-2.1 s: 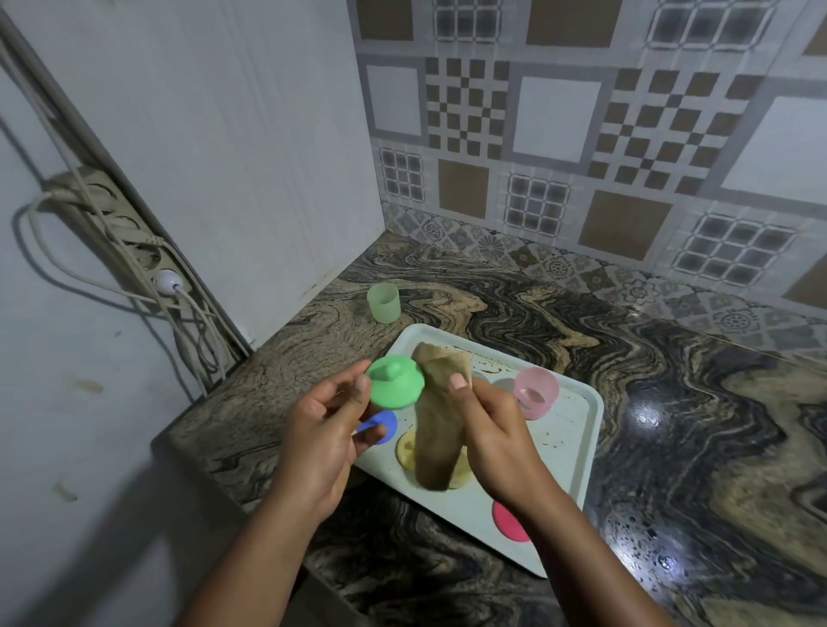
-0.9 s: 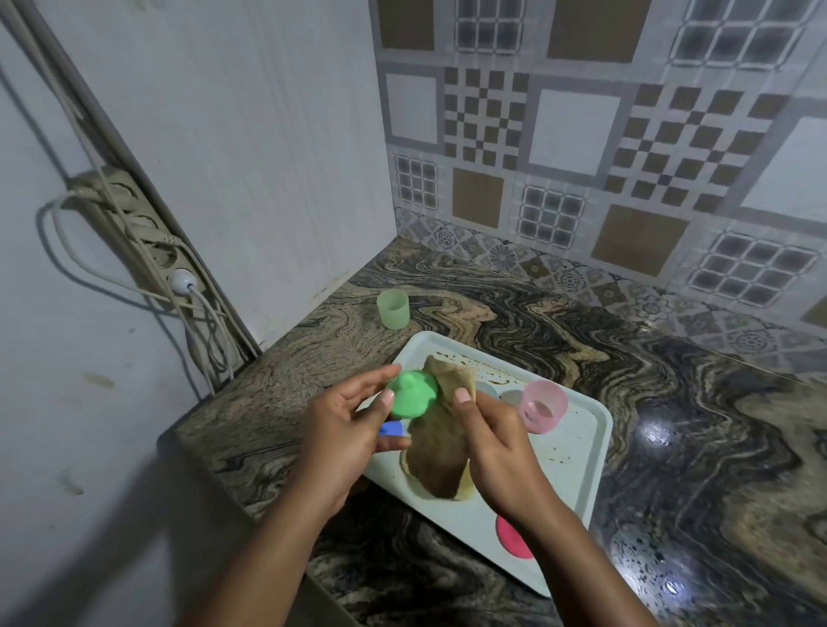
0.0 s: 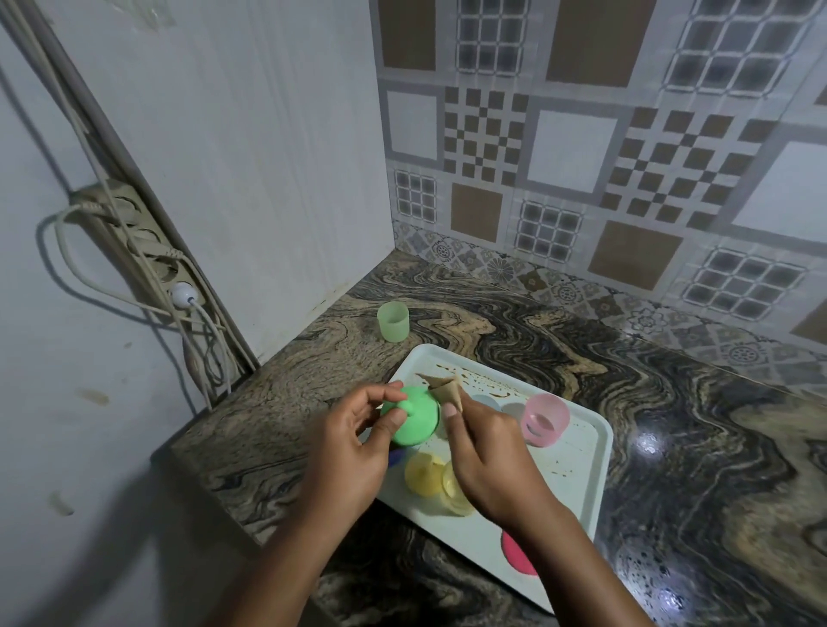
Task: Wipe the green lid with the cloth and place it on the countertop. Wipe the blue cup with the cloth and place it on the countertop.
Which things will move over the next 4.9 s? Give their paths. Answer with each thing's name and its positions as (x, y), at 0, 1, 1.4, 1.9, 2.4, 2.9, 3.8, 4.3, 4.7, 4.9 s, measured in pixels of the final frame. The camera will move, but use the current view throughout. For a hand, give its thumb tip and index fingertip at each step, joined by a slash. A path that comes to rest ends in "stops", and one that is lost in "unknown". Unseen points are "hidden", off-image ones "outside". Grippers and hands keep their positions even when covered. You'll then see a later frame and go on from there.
green lid: (412, 415) (388, 300) (395, 309) stops
tan cloth: (446, 393) (428, 306) (431, 310) (422, 318) (426, 319) (432, 317) (525, 432) (555, 381) (535, 394) (537, 371)
translucent blue cup: (485, 402) (485, 402) (485, 402) (485, 402) (485, 402) (485, 402) (480, 418) (500, 393) (498, 370) (484, 364)
left hand: (400, 413)/(405, 401) (386, 293)/(388, 288) (388, 306)/(392, 300) (393, 309)/(392, 300) (403, 321)/(400, 302) (407, 305)/(404, 287) (469, 433)/(476, 415) (480, 381)/(489, 383) (510, 428)/(484, 308) (503, 421)/(470, 311)
right hand: (444, 406)/(434, 415) (425, 265)/(422, 292) (429, 276)/(436, 298) (421, 286)/(427, 307) (425, 286)/(431, 308) (433, 283)/(433, 308) (528, 390)/(522, 424) (560, 359)/(558, 406) (546, 341)/(514, 361) (567, 320)/(530, 351)

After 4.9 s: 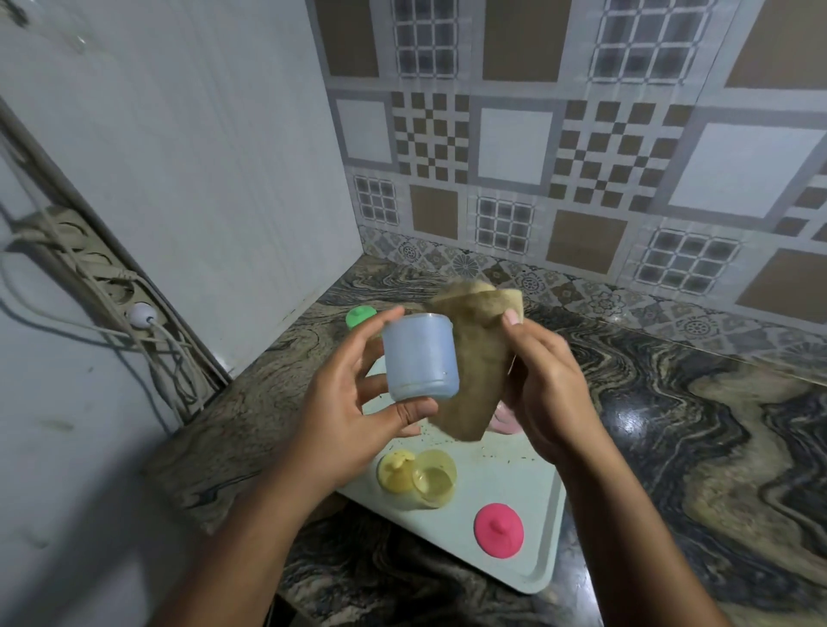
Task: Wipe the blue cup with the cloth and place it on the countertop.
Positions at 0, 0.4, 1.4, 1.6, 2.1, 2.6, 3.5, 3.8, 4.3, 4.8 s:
tan cloth: (476, 359) (454, 349) (433, 343) (425, 369) (484, 390) (424, 345) (454, 335) (403, 349) (462, 391) (418, 349)
translucent blue cup: (420, 357) (421, 349) (415, 379) (399, 377) (399, 367) (405, 365) (414, 374) (393, 376) (375, 361) (397, 369)
left hand: (439, 409)/(404, 307) (436, 392)/(402, 315) (427, 416)/(404, 348) (415, 403)/(390, 340) (410, 401)/(382, 329) (418, 392)/(392, 327) (421, 408)/(395, 338) (402, 402)/(394, 340) (384, 397)/(362, 320) (404, 403)/(387, 349)
right hand: (498, 308)/(469, 341) (458, 334)/(443, 369) (434, 346)/(423, 373) (435, 376)/(424, 405) (506, 350)/(489, 388) (432, 352)/(419, 363) (456, 314)/(447, 351) (425, 375)/(400, 360) (495, 362)/(477, 411) (424, 348)/(421, 374)

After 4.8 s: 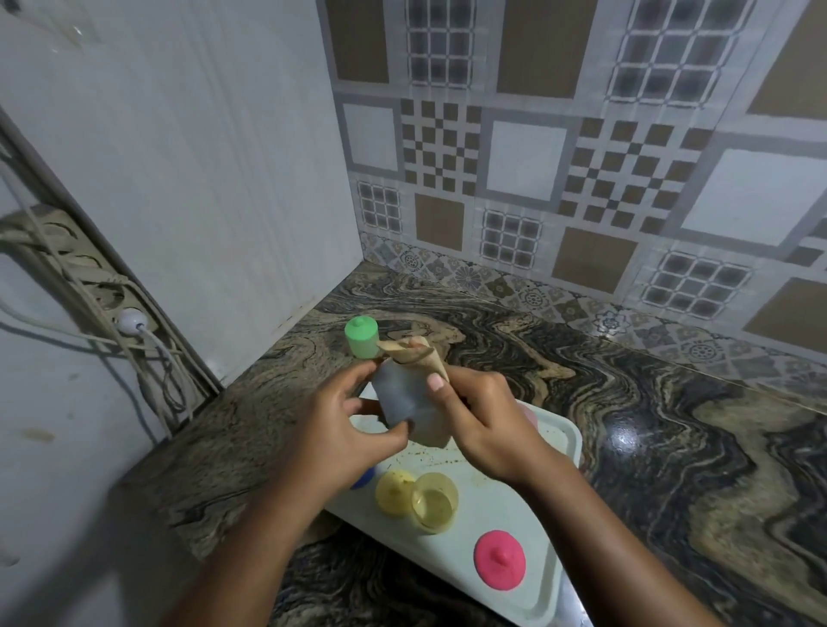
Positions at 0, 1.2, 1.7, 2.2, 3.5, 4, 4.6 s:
tan cloth: (425, 375) (408, 387) (473, 406) (394, 389) (441, 470) (399, 363) (459, 418)
translucent blue cup: (402, 393) (384, 382) (382, 388) (375, 372) (362, 380) (386, 401) (363, 396)
left hand: (407, 430)/(393, 373) (393, 426)/(377, 355) (392, 426)/(360, 346) (392, 429)/(369, 355) (374, 414)/(342, 334) (405, 437)/(381, 362) (376, 436)/(338, 346)
right hand: (431, 372)/(428, 402) (433, 403)/(410, 399) (508, 371)/(493, 423) (422, 409)/(387, 403) (455, 438)/(444, 482) (413, 381)/(394, 393) (492, 389)/(501, 449)

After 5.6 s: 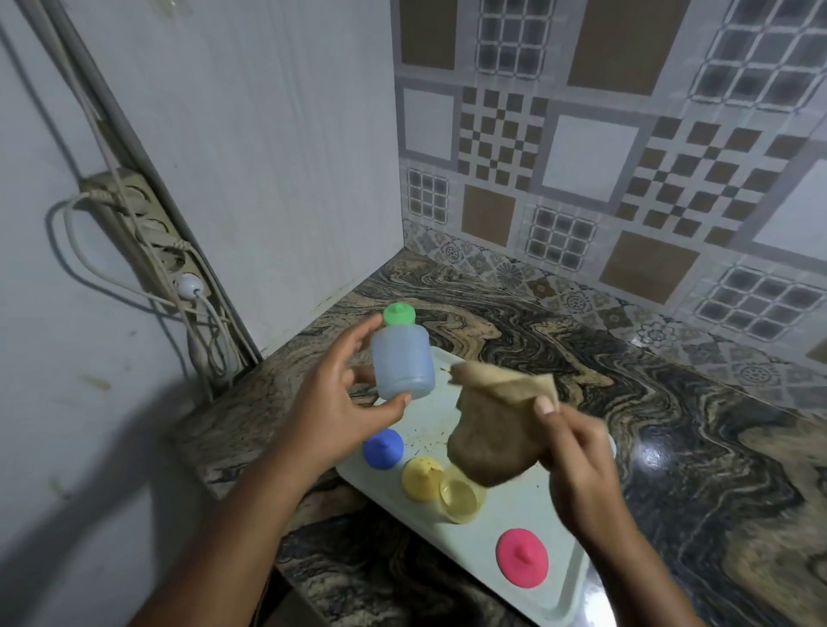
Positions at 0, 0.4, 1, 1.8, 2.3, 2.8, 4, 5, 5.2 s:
tan cloth: (499, 421) (438, 338) (486, 446) (448, 430) (499, 366) (456, 425) (475, 436) (462, 401) (471, 440)
translucent blue cup: (402, 362) (424, 374) (403, 360) (415, 371) (429, 378) (411, 351) (419, 361) (414, 349) (414, 351)
left hand: (410, 399)/(391, 315) (432, 413)/(417, 342) (408, 398)/(390, 324) (412, 417)/(399, 339) (423, 421)/(407, 340) (416, 394)/(397, 318) (418, 403)/(403, 331) (421, 388)/(403, 314) (415, 389)/(398, 320)
right hand: (535, 391)/(524, 451) (453, 374)/(429, 349) (522, 401)/(487, 432) (470, 425)/(440, 409) (520, 338)/(493, 378) (472, 413)/(467, 450) (486, 409)/(476, 458) (481, 387)/(475, 438) (483, 405)/(469, 461)

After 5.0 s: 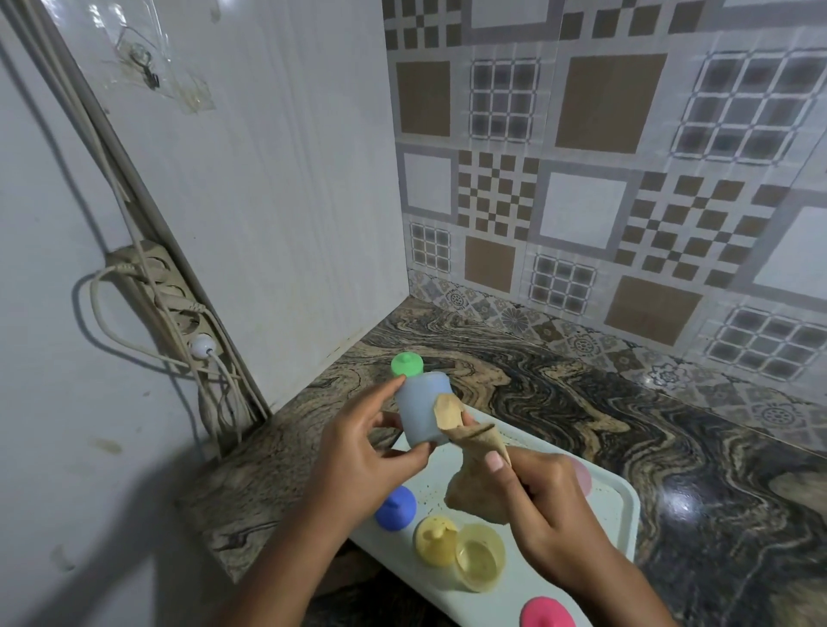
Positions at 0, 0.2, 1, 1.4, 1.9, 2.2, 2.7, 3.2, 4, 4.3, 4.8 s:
tan cloth: (473, 462) (485, 502) (457, 415) (466, 483) (508, 418) (455, 422) (494, 499) (457, 412) (509, 429) (455, 409) (470, 481)
translucent blue cup: (423, 407) (422, 408) (446, 441) (423, 415) (441, 432) (430, 430) (416, 420) (434, 432) (419, 419) (430, 424) (421, 415)
left hand: (431, 447)/(410, 372) (424, 448)/(405, 377) (446, 474)/(446, 409) (434, 457)/(419, 386) (445, 479)/(432, 396) (443, 467)/(428, 385) (422, 461)/(403, 375) (444, 473)/(419, 396) (422, 460)/(397, 369) (439, 463)/(416, 383) (423, 454)/(407, 382)
right hand: (491, 446)/(489, 500) (495, 464)/(484, 524) (470, 435)/(446, 397) (491, 477)/(478, 516) (525, 397)/(514, 444) (466, 444)/(439, 412) (520, 461)/(496, 506) (465, 423)/(438, 420) (539, 406)/(528, 457) (462, 424)/(447, 416) (493, 477)/(487, 519)

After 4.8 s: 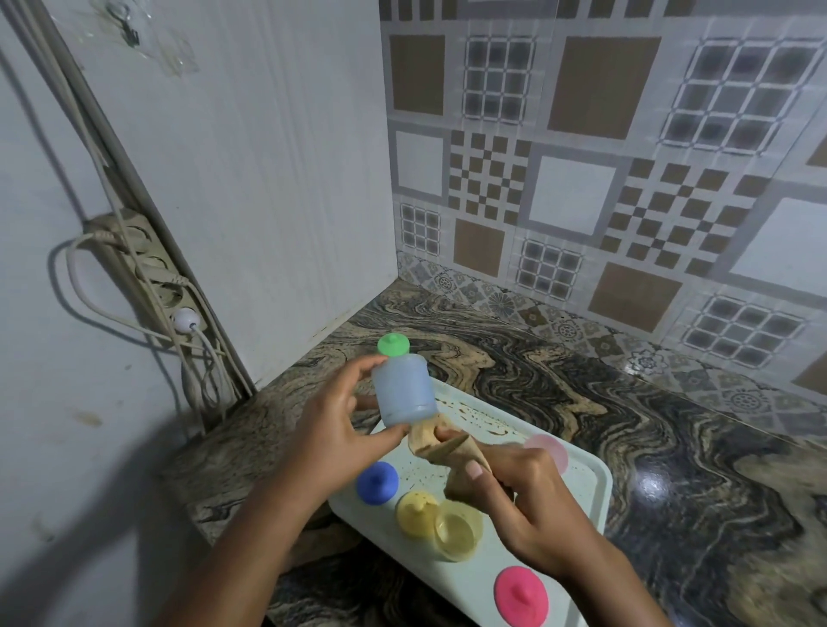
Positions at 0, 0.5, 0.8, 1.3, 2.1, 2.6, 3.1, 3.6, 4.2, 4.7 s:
tan cloth: (450, 454) (469, 385) (442, 390) (469, 468) (447, 403) (501, 411) (457, 372) (455, 456) (437, 372) (430, 409)
translucent blue cup: (404, 390) (423, 404) (421, 410) (398, 381) (410, 385) (405, 376) (432, 398) (398, 370) (420, 394) (407, 370)
left hand: (406, 429)/(392, 358) (416, 447)/(401, 366) (418, 446)/(414, 378) (401, 420)/(385, 338) (415, 426)/(395, 351) (400, 417)/(384, 337) (436, 441)/(412, 356) (400, 414)/(388, 337) (430, 429)/(420, 361) (406, 422)/(399, 338)
right hand: (472, 449)/(465, 490) (474, 370)/(458, 409) (451, 408)/(430, 370) (494, 432)/(474, 464) (464, 403)/(442, 436) (532, 391)/(516, 445) (466, 380)/(438, 362) (472, 441)/(465, 481) (445, 394)/(428, 356) (454, 441)/(430, 429)

